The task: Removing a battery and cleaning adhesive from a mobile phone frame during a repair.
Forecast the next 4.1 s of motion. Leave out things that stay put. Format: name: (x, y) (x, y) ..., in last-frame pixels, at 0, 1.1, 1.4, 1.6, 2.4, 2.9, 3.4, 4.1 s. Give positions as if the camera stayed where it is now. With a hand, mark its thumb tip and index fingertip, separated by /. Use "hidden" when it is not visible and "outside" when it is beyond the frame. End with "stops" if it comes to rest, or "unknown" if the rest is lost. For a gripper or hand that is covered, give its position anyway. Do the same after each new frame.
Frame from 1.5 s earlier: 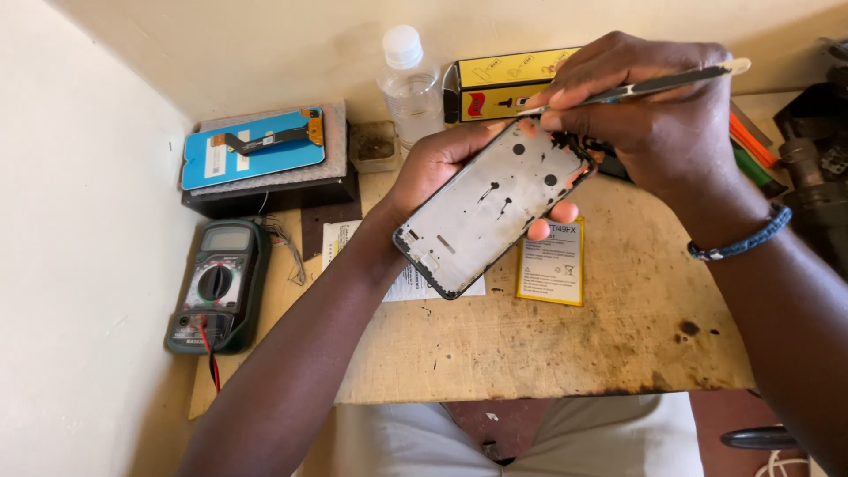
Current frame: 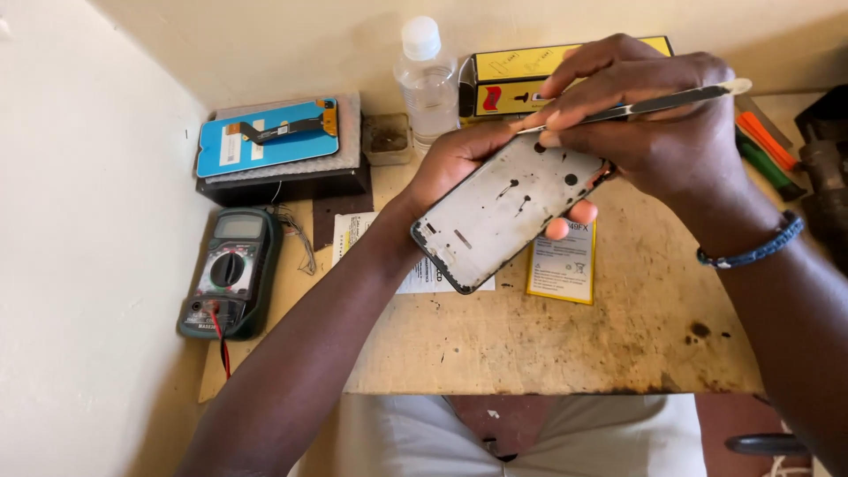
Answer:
phone frame with grey metal plate: (510, 203) (513, 218) (524, 230) (533, 203) (519, 149) (518, 140) stops
metal tweezers: (633, 109) (621, 137) (612, 169) (677, 81) (604, 116) (593, 133) (592, 123) (594, 110)
left hand: (525, 127)/(589, 131) (538, 137)/(594, 145) (546, 175)/(573, 144) (534, 136)/(579, 152) (472, 75)/(532, 87) (461, 70)/(538, 45) stops
right hand: (536, 141)/(549, 134) (521, 172)/(531, 169) (521, 183)/(528, 176) (555, 114)/(580, 99) (511, 142)/(526, 134) (497, 146)/(515, 145) (501, 135)/(516, 138) (502, 125)/(516, 126)

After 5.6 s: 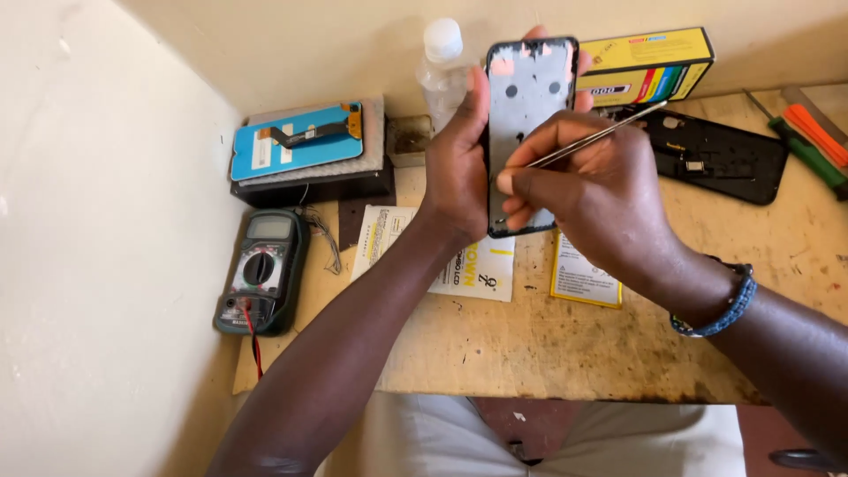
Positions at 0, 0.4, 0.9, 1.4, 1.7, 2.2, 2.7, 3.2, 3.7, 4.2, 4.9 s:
phone frame with grey metal plate: (530, 135) (520, 128) stops
metal tweezers: (583, 142) (577, 130) (581, 135) (588, 124) (558, 160) (553, 173) (589, 143) (579, 166) (581, 166) (596, 164) (578, 167)
left hand: (472, 72)/(544, 36) (467, 58)/(535, 21) (467, 64)/(539, 28) (453, 66)/(522, 30) (455, 66)/(524, 31) (453, 66)/(524, 31) (452, 66)/(526, 49) (460, 67)/(552, 52) stops
right hand: (503, 169)/(510, 170) (495, 168)/(508, 169) (497, 164)/(509, 167) (525, 169)/(496, 162) (519, 188)/(481, 165) (514, 189)/(479, 172) (496, 165)/(507, 168) (493, 174)/(493, 181) (495, 170)/(496, 175) (513, 149)/(490, 144) (495, 176)/(502, 189)

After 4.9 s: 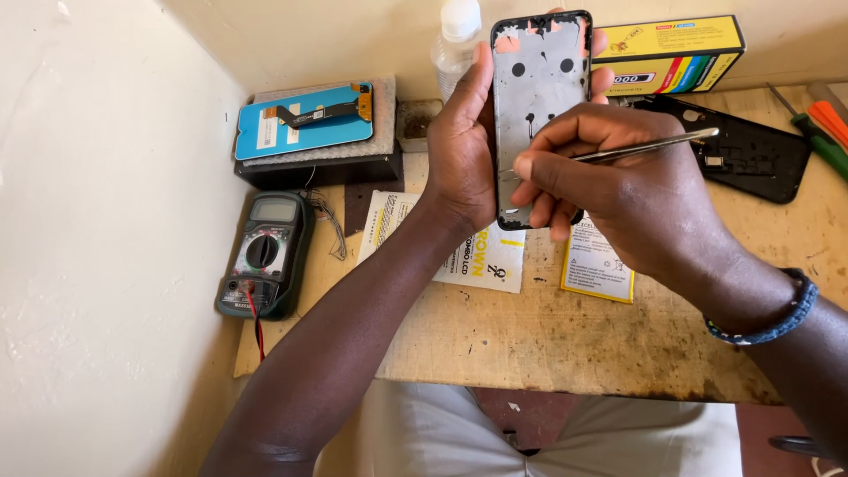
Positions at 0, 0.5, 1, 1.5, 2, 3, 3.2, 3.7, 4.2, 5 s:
phone frame with grey metal plate: (541, 118) (540, 119) (540, 123) (544, 118) (539, 126) (544, 126) (540, 122) (552, 133) (557, 140) (554, 143)
metal tweezers: (610, 154) (607, 157) (600, 172) (601, 172) (582, 184) (593, 175) (591, 176) (585, 186) (586, 193) (585, 194)
left hand: (482, 48)/(581, 34) (480, 45)/(587, 39) (480, 48)/(585, 40) (483, 47)/(592, 41) (481, 51)/(597, 50) (488, 50)/(601, 53) (483, 49)/(597, 50) (500, 48)/(610, 59) (509, 50)/(618, 66) (511, 54)/(612, 76)
right hand: (520, 161)/(526, 175) (521, 158)/(517, 174) (510, 181)/(509, 207) (512, 189)/(505, 209) (510, 204)/(505, 223) (508, 205)/(506, 223) (506, 203)/(505, 221) (513, 220)/(511, 236) (524, 230)/(520, 246) (531, 231)/(530, 252)

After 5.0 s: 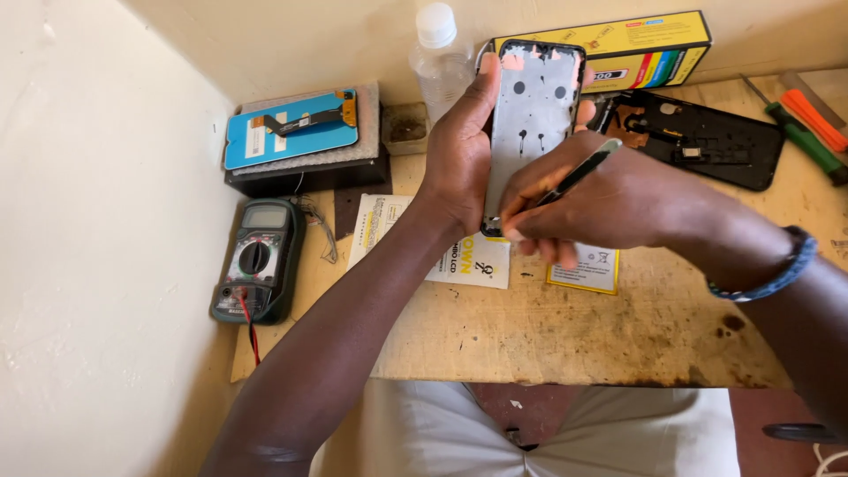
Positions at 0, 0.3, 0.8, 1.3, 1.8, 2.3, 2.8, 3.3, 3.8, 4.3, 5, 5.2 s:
phone frame with grey metal plate: (531, 139) (533, 138) (533, 135) (532, 137) (521, 125) (526, 128) (520, 126) (524, 128) (516, 127) (533, 135) (526, 125) (527, 126)
metal tweezers: (563, 187) (569, 187) (555, 186) (569, 189) (581, 175) (572, 180) (586, 174) (578, 179) (588, 177) (553, 190) (566, 183) (558, 184)
left hand: (484, 54)/(584, 72) (486, 55)/(582, 73) (482, 51)/(581, 66) (482, 55)/(576, 69) (473, 46)/(567, 58) (476, 50)/(573, 63) (473, 46)/(569, 58) (475, 49)/(563, 62) (471, 46)/(565, 53) stops
right hand: (513, 226)/(513, 245) (515, 226)/(515, 244) (502, 224)/(502, 240) (517, 227)/(517, 240) (526, 221)/(526, 236) (519, 227)/(520, 240) (535, 222)/(531, 235) (527, 226)/(526, 238) (537, 221)/(532, 237) (504, 228)/(499, 234) (510, 225)/(508, 238) (502, 225)/(500, 235)

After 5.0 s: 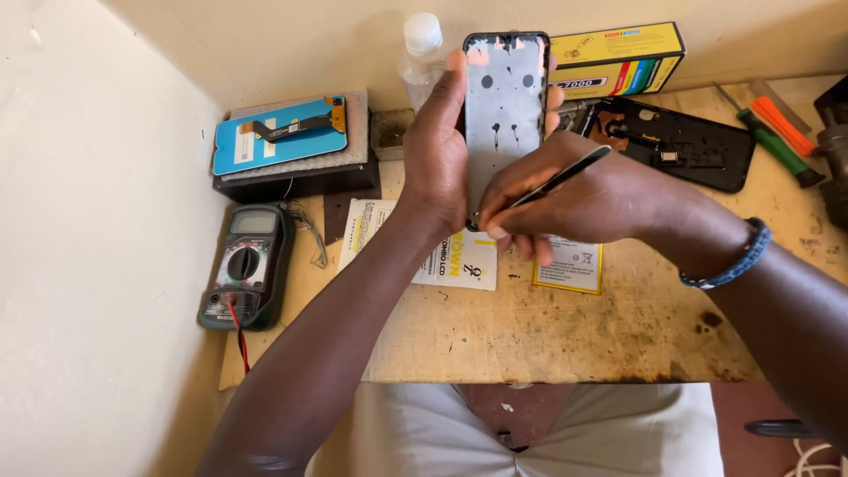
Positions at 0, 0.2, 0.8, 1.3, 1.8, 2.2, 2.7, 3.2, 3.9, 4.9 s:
phone frame with grey metal plate: (506, 131) (507, 133) (506, 133) (501, 132) (515, 142) (508, 133) (488, 122) (410, 79) (403, 77) (419, 80)
metal tweezers: (546, 187) (538, 188) (543, 184) (539, 181) (545, 193) (656, 98) (629, 70) (585, 120) (579, 134) (575, 140)
left hand: (453, 58)/(550, 67) (452, 57)/(547, 66) (448, 56)/(542, 57) (445, 62)/(542, 65) (462, 68)/(546, 75) (455, 55)/(549, 61) (419, 43)/(537, 48) (312, 29)/outside (304, 49)/outside (329, 50)/outside
right hand: (493, 228)/(491, 241) (485, 228)/(483, 238) (486, 224)/(483, 238) (482, 225)/(477, 232) (510, 230)/(511, 250) (569, 161)/(561, 144) (547, 128)/(553, 122) (510, 157)/(516, 144) (503, 154)/(507, 147) (507, 148)/(507, 145)

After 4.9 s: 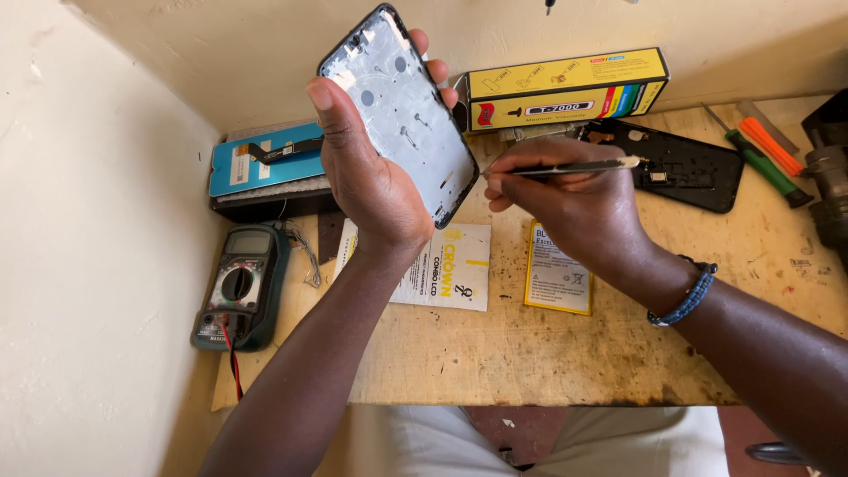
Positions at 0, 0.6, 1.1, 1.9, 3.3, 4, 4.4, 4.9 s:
phone frame with grey metal plate: (403, 117) (407, 124) (408, 125) (418, 129) (463, 149) (528, 125) (491, 122) (467, 121)
metal tweezers: (560, 168) (548, 197) (545, 197) (559, 184) (593, 162) (624, 117) (552, 155) (600, 198)
left hand: (312, 94)/(393, 38) (325, 89)/(402, 37) (319, 83)/(399, 40) (326, 77)/(418, 46) (401, 80)/(502, 85) (507, 167)/(534, 89) (465, 136)/(501, 60) (439, 120)/(476, 49)
right hand: (494, 176)/(494, 174) (493, 190)/(491, 189) (490, 191)/(489, 192) (494, 178)/(491, 180) (510, 160)/(512, 153) (552, 138)/(546, 125) (575, 197)/(580, 197) (638, 218)/(642, 211)

